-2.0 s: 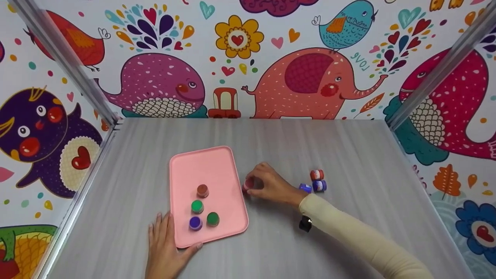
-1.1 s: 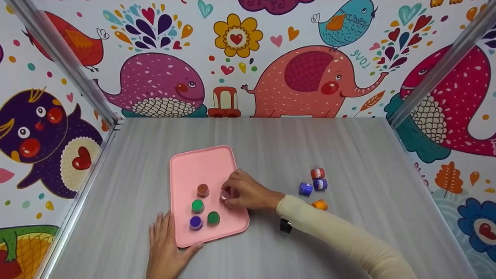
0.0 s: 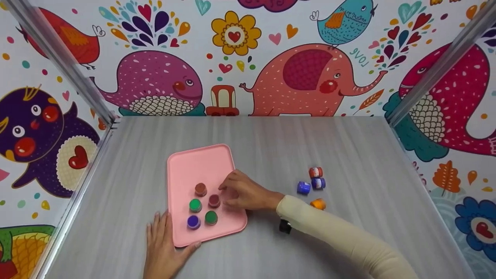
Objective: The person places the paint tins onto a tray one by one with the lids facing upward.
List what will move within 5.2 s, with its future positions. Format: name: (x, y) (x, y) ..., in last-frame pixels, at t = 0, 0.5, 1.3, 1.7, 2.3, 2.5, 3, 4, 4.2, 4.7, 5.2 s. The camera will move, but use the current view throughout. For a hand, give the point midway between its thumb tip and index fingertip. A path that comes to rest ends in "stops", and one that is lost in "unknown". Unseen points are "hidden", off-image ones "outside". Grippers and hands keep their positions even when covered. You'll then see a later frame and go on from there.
bright blue paint tin: (304, 188) (304, 188) (304, 188) (304, 187) (303, 188) (300, 186) (291, 184) (265, 184) (259, 184) (249, 185) (239, 184)
right hand: (221, 201) (248, 194) (291, 190) (299, 190) (299, 194) (296, 192) (289, 190) (263, 189) (257, 190) (246, 190) (235, 190)

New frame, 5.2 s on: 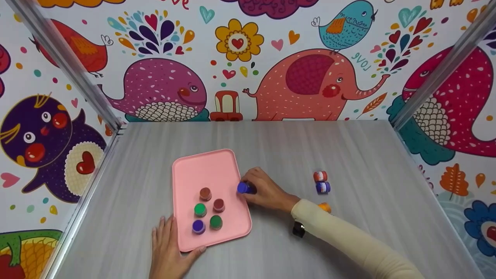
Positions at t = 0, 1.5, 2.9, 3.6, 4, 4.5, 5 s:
bright blue paint tin: (243, 188) (223, 189) stops
right hand: (239, 194) (220, 193) (287, 190) (310, 204) (316, 211) (320, 214) (322, 214)

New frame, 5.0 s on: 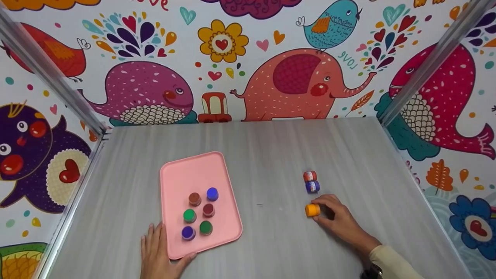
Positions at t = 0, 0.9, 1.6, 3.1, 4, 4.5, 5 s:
yellow-orange paint tin: (312, 210) (303, 207) (280, 198) (237, 182) (211, 179) (199, 181) (195, 183)
right hand: (312, 214) (302, 209) (278, 203) (234, 187) (208, 185) (196, 187) (192, 189)

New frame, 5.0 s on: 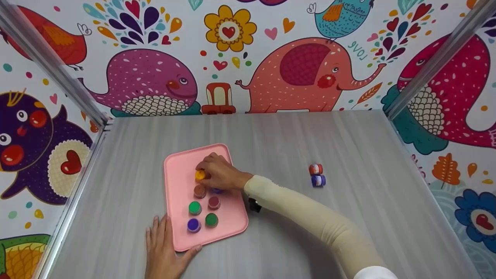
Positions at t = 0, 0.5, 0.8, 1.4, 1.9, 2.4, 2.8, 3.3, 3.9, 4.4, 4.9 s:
right hand: (197, 181) (209, 180) (218, 180) (241, 185) (262, 182) (281, 179) (290, 177) (300, 176) (311, 180) (315, 181) (316, 182)

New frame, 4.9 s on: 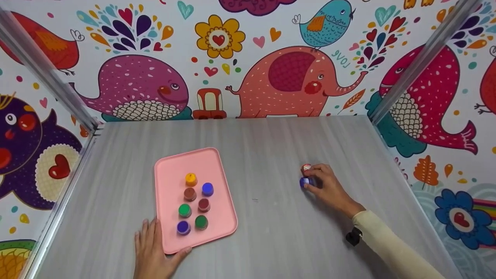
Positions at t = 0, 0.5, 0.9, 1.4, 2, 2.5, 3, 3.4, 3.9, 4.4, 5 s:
dark blue paint tin: (306, 183) (307, 186) (308, 185) (307, 185) (301, 187) (284, 187) (267, 184) (257, 181) (244, 179) (232, 177) (218, 175)
right hand: (304, 184) (305, 192) (305, 191) (305, 192) (299, 192) (283, 193) (265, 190) (255, 186) (242, 184) (229, 183) (214, 180)

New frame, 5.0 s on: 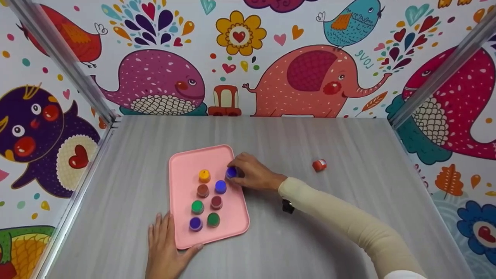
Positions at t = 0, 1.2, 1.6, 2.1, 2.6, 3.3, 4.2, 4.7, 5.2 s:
dark blue paint tin: (232, 173) (220, 173) stops
red-orange paint tin: (319, 165) (319, 165) (319, 165) (319, 165) (319, 165) (319, 165) (323, 167) (311, 173) (296, 181)
right hand: (227, 177) (217, 178) (229, 175) (258, 179) (284, 168) (312, 167) (317, 172) (307, 178) (292, 186)

